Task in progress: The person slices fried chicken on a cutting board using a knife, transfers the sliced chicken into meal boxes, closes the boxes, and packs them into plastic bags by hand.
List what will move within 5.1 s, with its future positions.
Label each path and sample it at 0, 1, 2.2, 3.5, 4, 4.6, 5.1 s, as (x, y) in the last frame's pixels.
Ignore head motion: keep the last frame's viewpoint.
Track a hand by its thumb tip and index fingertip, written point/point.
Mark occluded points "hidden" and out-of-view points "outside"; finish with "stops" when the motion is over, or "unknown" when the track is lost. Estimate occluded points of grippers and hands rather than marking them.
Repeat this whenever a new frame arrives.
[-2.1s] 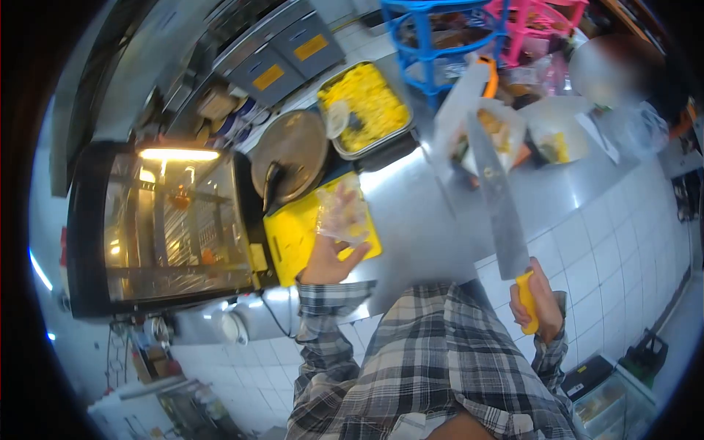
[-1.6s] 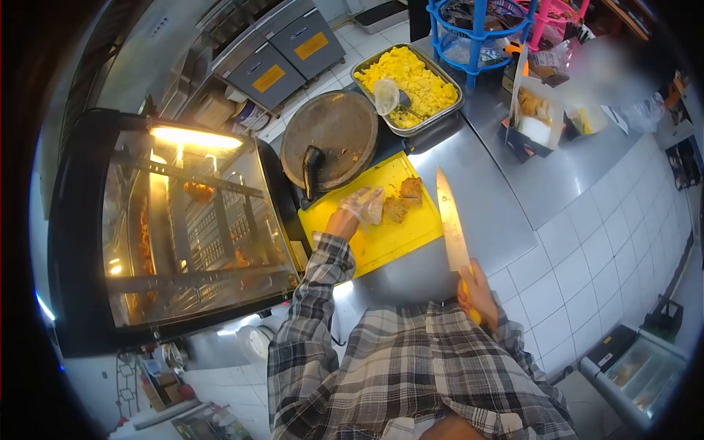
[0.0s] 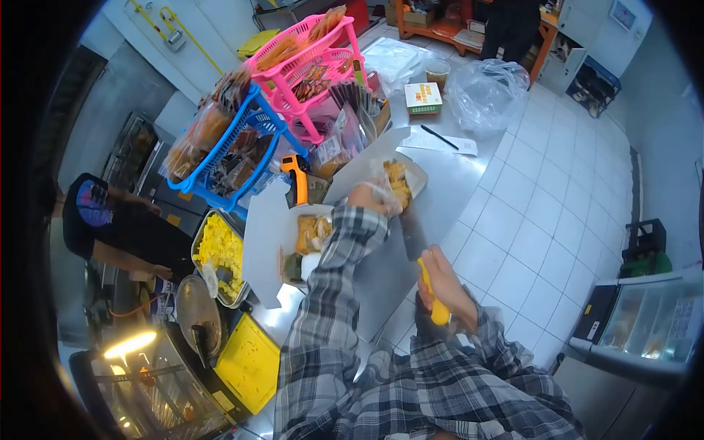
yellow-handled knife: (421, 255) (262, 383) (255, 380) stops
orange Mang Katsu meal box with white rice: (306, 244) (306, 244) (306, 244) (320, 252) (324, 247) stops
left hand: (398, 211)/(389, 191) (234, 384)/(232, 382) (235, 304)/(223, 287) (310, 260)/(289, 270) (311, 254)/(289, 259) (342, 264)/(314, 233) (342, 260)/(323, 237)
right hand: (424, 253)/(419, 256) (283, 391)/(269, 381) (358, 277)/(367, 295) (329, 216)/(327, 196) (343, 218)/(332, 196) (364, 250)/(324, 230) (347, 231)/(322, 216)

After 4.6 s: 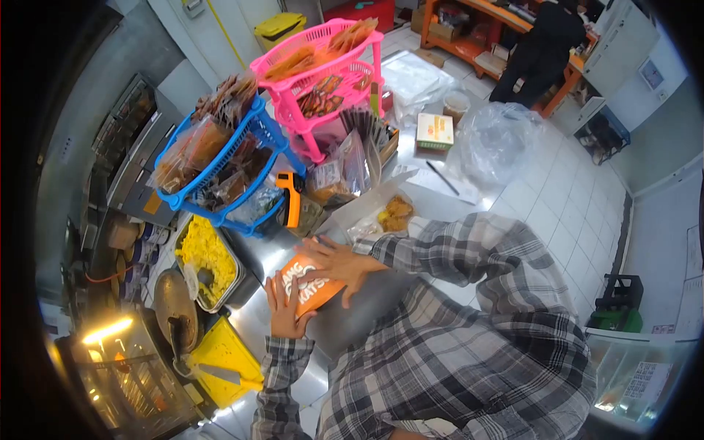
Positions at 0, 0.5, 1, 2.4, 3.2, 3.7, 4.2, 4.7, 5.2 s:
orange Mang Katsu meal box with white rice: (307, 282) (301, 284) (301, 283) (301, 283) (301, 283) (301, 283) (301, 283) (311, 274) (293, 299)
orange Mang Katsu meal box with egg: (385, 217) (385, 217) (375, 230) (402, 229) (408, 228) (412, 231) (511, 135) (503, 138) (503, 138)
left hand: (318, 313)/(293, 278) (317, 312)/(301, 282) (368, 242)/(359, 224) (394, 237)/(375, 235) (407, 263)/(406, 221) (403, 248)/(404, 220) (511, 147)/(510, 120) (436, 175)/(396, 166) (290, 313)/(285, 318)
right hand: (340, 307)/(302, 279) (325, 288)/(300, 274) (396, 212)/(385, 207) (431, 193)/(431, 186) (438, 240)/(412, 220) (441, 236)/(418, 209) (528, 136)/(512, 108) (513, 158)/(486, 143) (316, 255)/(319, 239)

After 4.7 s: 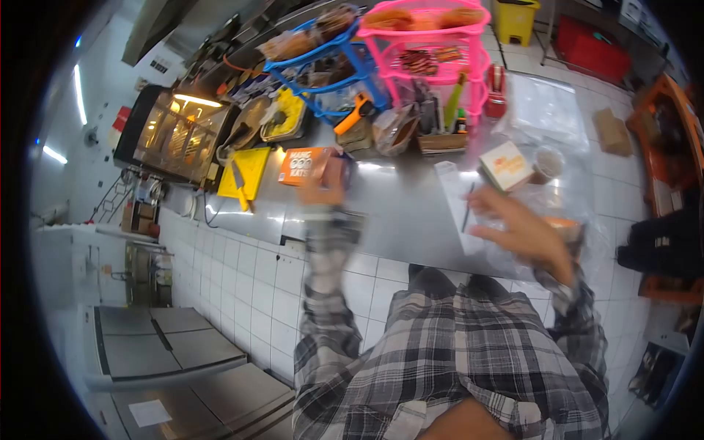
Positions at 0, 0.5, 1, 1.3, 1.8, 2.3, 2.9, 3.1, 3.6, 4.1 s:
orange Mang Katsu meal box with white rice: (307, 166) (315, 178) (496, 237) (565, 240) stops
wrapped black utensil: hidden hidden hidden hidden hidden (431, 95) (599, 119) (587, 187) (572, 196) hidden
large clear plastic bag: (544, 242) (544, 242) (544, 242) (544, 242) (544, 242) (544, 242) (544, 242) (544, 242) (536, 232) (529, 233)
left hand: (372, 169)/(357, 139) (286, 177)/(288, 179) (461, 209)/(468, 201) (546, 217)/(539, 211) (426, 103)/(419, 92) (434, 100)/(426, 84) (460, 94)/(455, 89) (525, 184)/(516, 175) (516, 204)/(503, 188) (492, 224)/(488, 223)
right hand: (472, 239)/(470, 199) (324, 160)/(347, 156) (562, 210)/(563, 197) (609, 225)/(603, 219) (477, 121)/(480, 110) (437, 102)/(437, 95) (589, 94)/(582, 80) (579, 179)/(575, 175) (568, 160)/(560, 151) (514, 180)/(482, 152)

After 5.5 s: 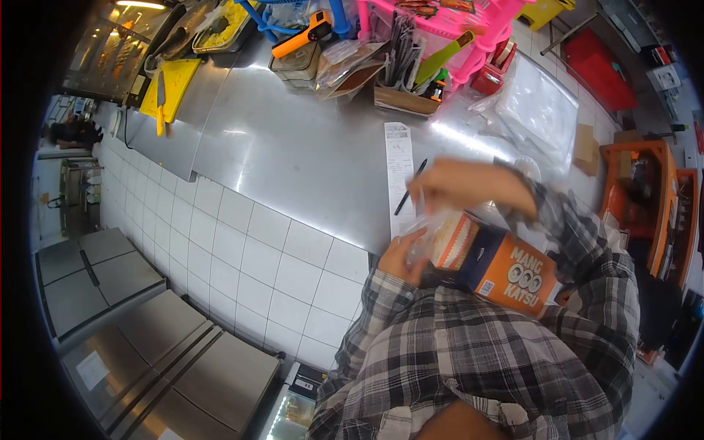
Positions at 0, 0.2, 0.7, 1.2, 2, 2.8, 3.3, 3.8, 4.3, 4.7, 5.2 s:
white paper receipt: (400, 176) (401, 179) (387, 129) (490, 255) (417, 253) stops
large clear plastic bag: (468, 244) (461, 243) (459, 234) (373, 230) stops
left hand: (418, 251)/(424, 230) (427, 257)/(429, 232) (422, 247)/(423, 216) (385, 209)/(383, 194) (389, 249)/(392, 232) (386, 247)/(390, 230) (388, 248)/(391, 231) (390, 249)/(390, 231) (393, 248)/(369, 215) stops
right hand: (436, 207)/(422, 197) (412, 155)/(391, 132) (386, 138)/(381, 116) (504, 252)/(478, 166) (475, 268)/(472, 228) (454, 258)/(455, 226) (449, 268)/(451, 224) stops

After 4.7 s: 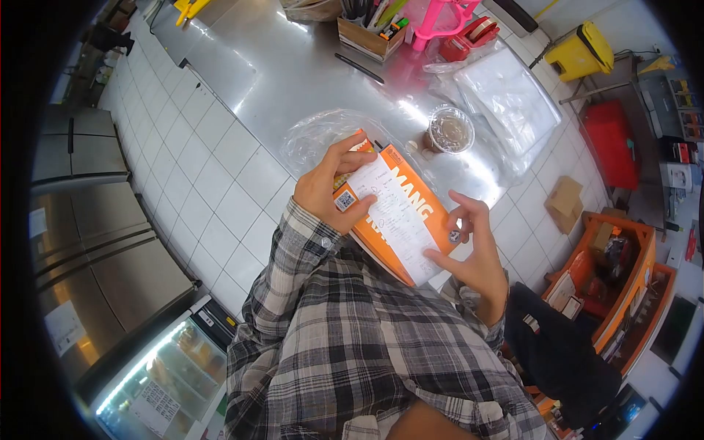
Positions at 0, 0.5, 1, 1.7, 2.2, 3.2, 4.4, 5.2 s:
white paper receipt: (396, 219) (397, 219) (399, 220) (422, 218) stops
large clear plastic bag: (356, 168) (356, 168) (356, 168) (356, 168) (385, 191) (451, 231) (445, 224) (445, 224)
left hand: (370, 196)/(360, 136) (372, 197)/(361, 133) (373, 198)/(364, 132) (322, 143)/(304, 104) (332, 121)/(331, 132) (288, 78)/(302, 59) outside outside
right hand: (431, 253)/(452, 196) (430, 254)/(451, 194) (434, 255)/(452, 194) (452, 253)/(486, 234) (451, 250)/(458, 238) (578, 305)/(583, 277) (650, 370)/(640, 360) outside

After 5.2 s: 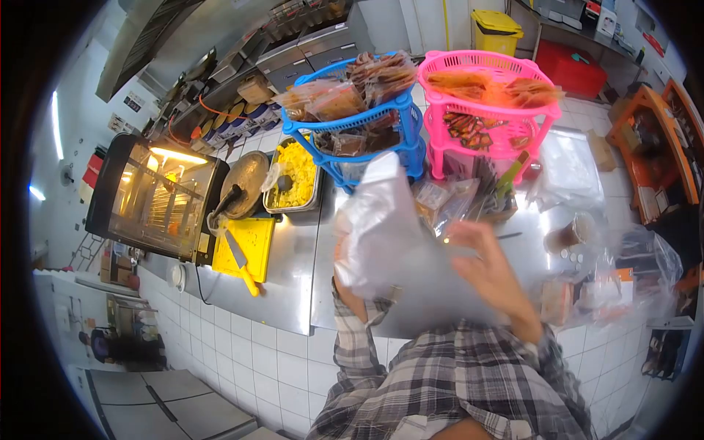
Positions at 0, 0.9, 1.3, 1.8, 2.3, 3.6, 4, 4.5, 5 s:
large clear plastic bag: (616, 284) (616, 284) (616, 284) (616, 284) (616, 284) (623, 288) (603, 280) (648, 283) (676, 301)
small translucent plastic bag: (383, 231) (368, 271) (367, 261) (392, 275) (412, 266) (617, 255) hidden hidden hidden
left hand: (348, 251)/(351, 233) (352, 295)/(350, 276) (321, 280)/(312, 269) (391, 278)/(381, 257) (371, 244)/(367, 238) (606, 295)/(608, 273) (651, 300)/(649, 289) (661, 290)/(651, 266) (684, 311)/(699, 269)
right hand: (455, 268)/(461, 231) (400, 254)/(410, 232) (414, 239)/(420, 217) (394, 275)/(405, 238) (435, 270)/(436, 253) (624, 274)/(618, 264) (588, 246)/(585, 241) (645, 267)/(647, 244) (689, 303)/(694, 300)

